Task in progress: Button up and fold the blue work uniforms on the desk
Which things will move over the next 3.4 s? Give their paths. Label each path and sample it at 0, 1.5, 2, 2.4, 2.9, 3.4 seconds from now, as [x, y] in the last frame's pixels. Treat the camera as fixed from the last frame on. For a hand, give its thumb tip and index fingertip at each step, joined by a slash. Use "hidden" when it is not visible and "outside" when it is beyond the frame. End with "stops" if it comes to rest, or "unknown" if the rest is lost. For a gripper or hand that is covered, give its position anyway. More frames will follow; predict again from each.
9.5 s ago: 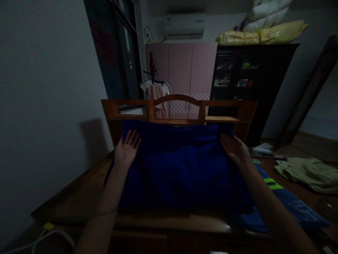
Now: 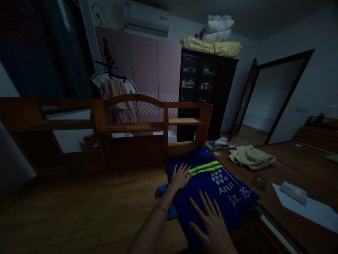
dark blue work uniform with reflective stripes: [212, 192] [210, 182] [211, 183] [209, 186] [205, 187] [208, 188]
left hand: [192, 175]/[192, 167] [181, 165]/[183, 165] [179, 168]/[184, 168] [177, 170]/[183, 170] [177, 172]/[183, 171] [177, 165]/[170, 159]

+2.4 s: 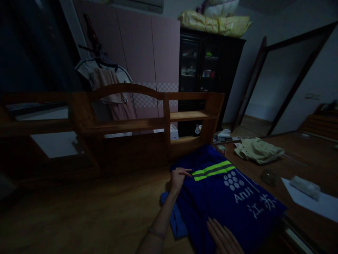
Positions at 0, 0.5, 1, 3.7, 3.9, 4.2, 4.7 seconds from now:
dark blue work uniform with reflective stripes: [224, 196] [220, 200] [225, 202] [130, 225] [131, 234] [127, 244] [134, 239]
left hand: [183, 176]/[191, 176] [183, 179]/[190, 178] [183, 169]/[174, 162] unknown

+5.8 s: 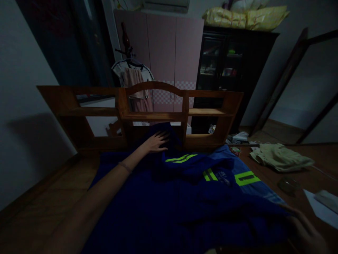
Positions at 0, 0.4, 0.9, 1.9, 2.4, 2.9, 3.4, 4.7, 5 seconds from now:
dark blue work uniform with reflective stripes: [172, 196] [168, 196] [166, 192] [168, 185] [166, 187] [165, 188] stops
left hand: [167, 149]/[170, 141] [178, 170]/[179, 167] [187, 151]/[192, 139] [192, 153]/[185, 141] [192, 164]/[191, 161] stops

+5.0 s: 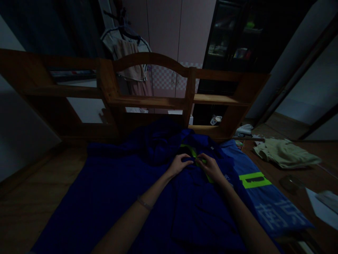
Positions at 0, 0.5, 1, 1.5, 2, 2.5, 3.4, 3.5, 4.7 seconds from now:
left hand: [194, 162]/[193, 159] [192, 161]/[191, 158] [193, 160]/[192, 157] [172, 165]/[173, 161] [168, 166]/[169, 163] [168, 167]/[169, 165] [168, 165]/[168, 162] [167, 165]/[168, 162] [144, 171]/[144, 169]
right hand: [198, 161]/[197, 159] [196, 163]/[196, 161] [197, 160]/[198, 159] [199, 161]/[200, 160] [178, 167]/[175, 159] [172, 167]/[172, 165] [172, 168]/[172, 165] [172, 168]/[172, 165] [173, 165]/[176, 165]

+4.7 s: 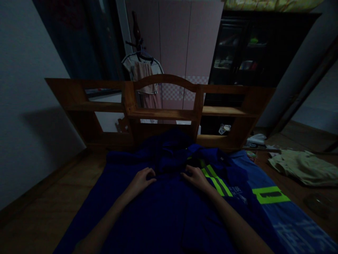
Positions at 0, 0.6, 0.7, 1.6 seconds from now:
right hand: [183, 174]/[186, 173] [162, 181]/[161, 174] [158, 182]/[158, 176] [157, 183]/[158, 179]

